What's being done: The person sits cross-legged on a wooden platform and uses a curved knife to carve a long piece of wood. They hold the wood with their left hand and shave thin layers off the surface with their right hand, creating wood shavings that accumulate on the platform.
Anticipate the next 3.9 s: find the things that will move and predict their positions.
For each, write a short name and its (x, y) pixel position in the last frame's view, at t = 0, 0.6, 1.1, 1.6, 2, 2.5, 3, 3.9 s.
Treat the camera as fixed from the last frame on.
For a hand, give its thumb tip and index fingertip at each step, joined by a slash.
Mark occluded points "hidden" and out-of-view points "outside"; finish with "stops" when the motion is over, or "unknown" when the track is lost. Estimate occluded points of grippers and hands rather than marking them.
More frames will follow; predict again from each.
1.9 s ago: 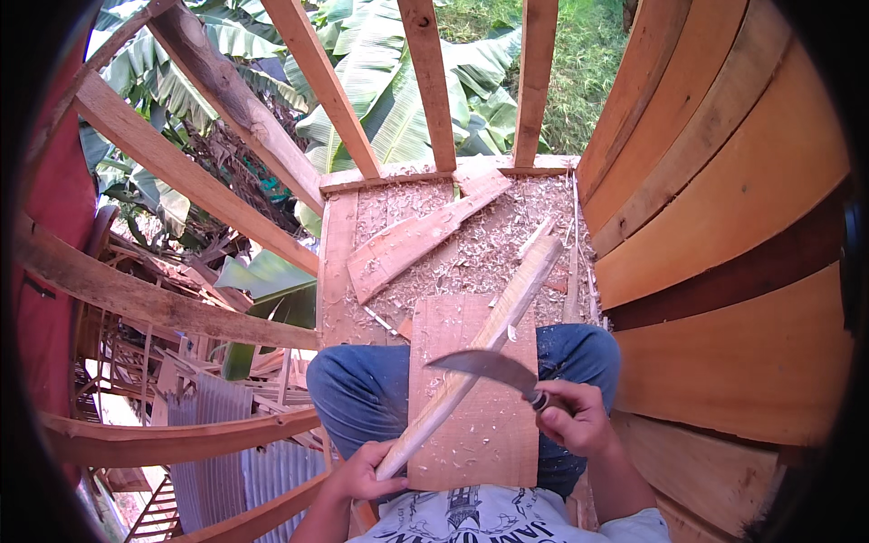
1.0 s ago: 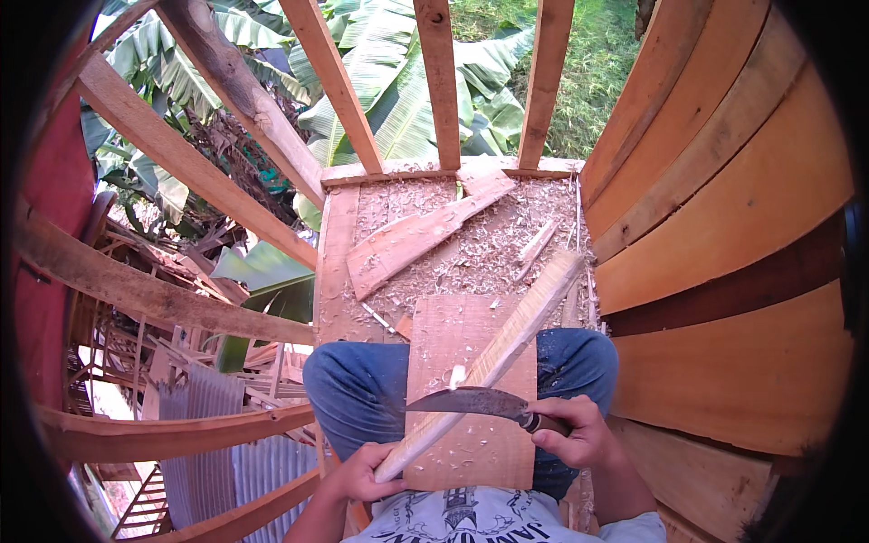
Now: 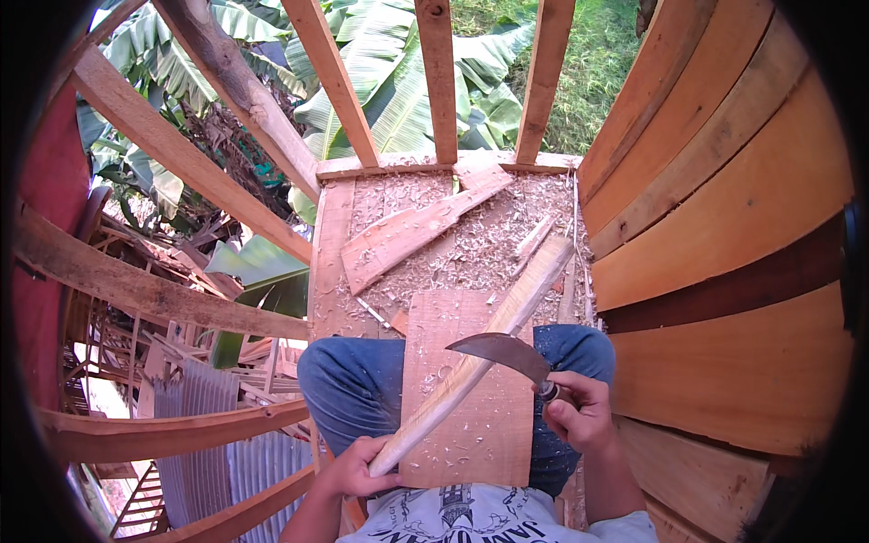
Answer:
long pale wooden stick: (478, 361) (482, 362) (482, 362) (492, 377) (489, 381) (497, 387) (503, 385) (494, 379)
curved knife: (520, 357) (498, 387) (513, 371) (489, 419) (544, 383) (542, 387) (545, 387) (487, 417)
left hand: (405, 482)/(410, 449) (405, 480)/(406, 455) (404, 481)/(413, 450) (404, 475)/(403, 461) (399, 483)/(395, 469) (406, 488)/(412, 465) (407, 486)/(411, 469) (408, 476)/(407, 459)
right hand: (535, 417)/(530, 395) (535, 420)/(528, 397) (530, 416)/(530, 396) (532, 444)/(534, 420) (554, 440)/(559, 418) (554, 445)/(560, 423) (576, 431)/(574, 410) (511, 450)/(514, 423)

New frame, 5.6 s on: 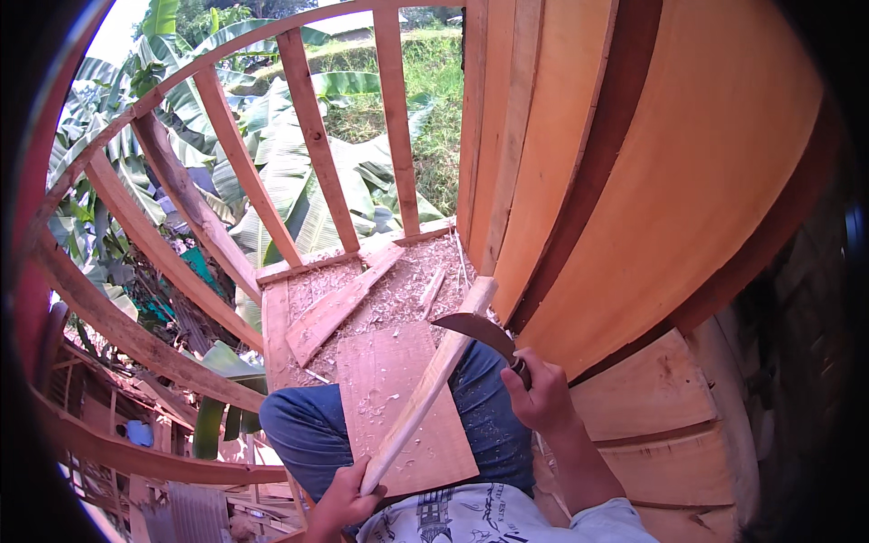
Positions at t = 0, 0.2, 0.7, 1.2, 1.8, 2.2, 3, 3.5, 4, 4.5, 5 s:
long pale wooden stick: (433, 383) (425, 388) (434, 382) (426, 380) (415, 372) (426, 367) (419, 356) (416, 350) (409, 352) (410, 349) (396, 350)
curved knife: (492, 335) (466, 379) (434, 421) (422, 417) (449, 344) (419, 394) (403, 386) (416, 348) (428, 304) (431, 287) (424, 283)
left hand: (383, 492)/(375, 480) (379, 490)/(371, 474) (382, 488)/(372, 473) (381, 485)/(373, 466) (378, 479)/(369, 465) (377, 472)/(369, 455) (369, 458)/(360, 445) stops
right hand: (488, 391)/(500, 384) (484, 396)/(509, 394) (469, 413)/(497, 411) (456, 406)/(483, 402) (461, 375)/(485, 374) (444, 391)/(468, 384) (427, 369)/(449, 362) (421, 358)/(440, 351) (423, 340)/(443, 335) (428, 321)/(447, 318) (427, 314)/(446, 313)

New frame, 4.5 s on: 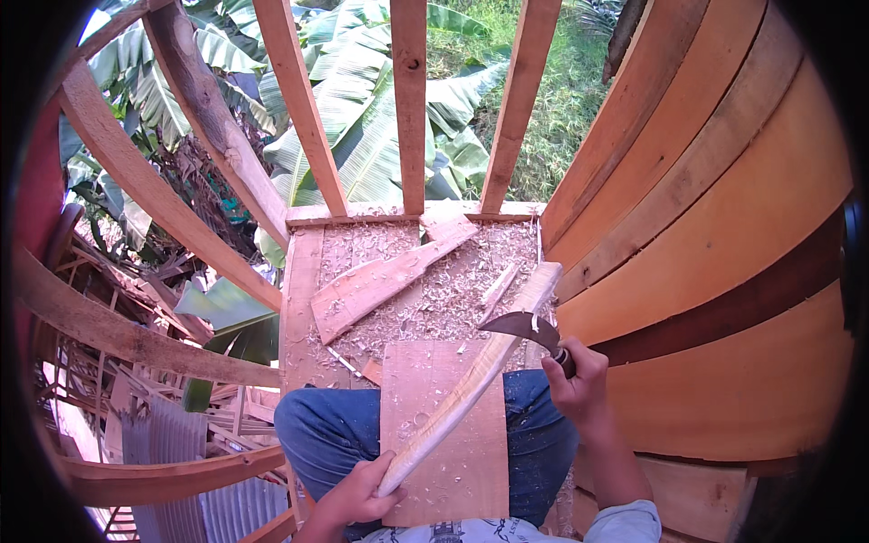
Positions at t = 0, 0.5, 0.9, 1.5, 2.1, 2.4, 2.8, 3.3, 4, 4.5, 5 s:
long pale wooden stick: (475, 380) (458, 377) (467, 378) (442, 382) (455, 383) (450, 382) (457, 387) (465, 387) (392, 366) (424, 386) (420, 398)
curved knife: (536, 330) (529, 322) (527, 339) (452, 433) (523, 339) (528, 327) (448, 435) (545, 358) (504, 285) (488, 318) (475, 388)
left hand: (404, 491)/(397, 476) (402, 495)/(395, 477) (401, 498)/(394, 480) (393, 506)/(393, 485) (393, 502)/(391, 483) (392, 502)/(386, 485) (392, 501)/(388, 483) (393, 496)/(389, 477) (380, 484)/(368, 472) (388, 489)/(375, 479) (389, 493)/(376, 486)
right hand: (523, 376)/(544, 375) (524, 367)/(545, 368) (524, 370)/(538, 361) (482, 436)/(505, 422) (518, 385)/(540, 380) (525, 373)/(543, 370) (496, 410)/(513, 399) (541, 393)/(548, 403) (493, 322)/(500, 330) (489, 346)/(498, 357) (492, 406)/(503, 409)

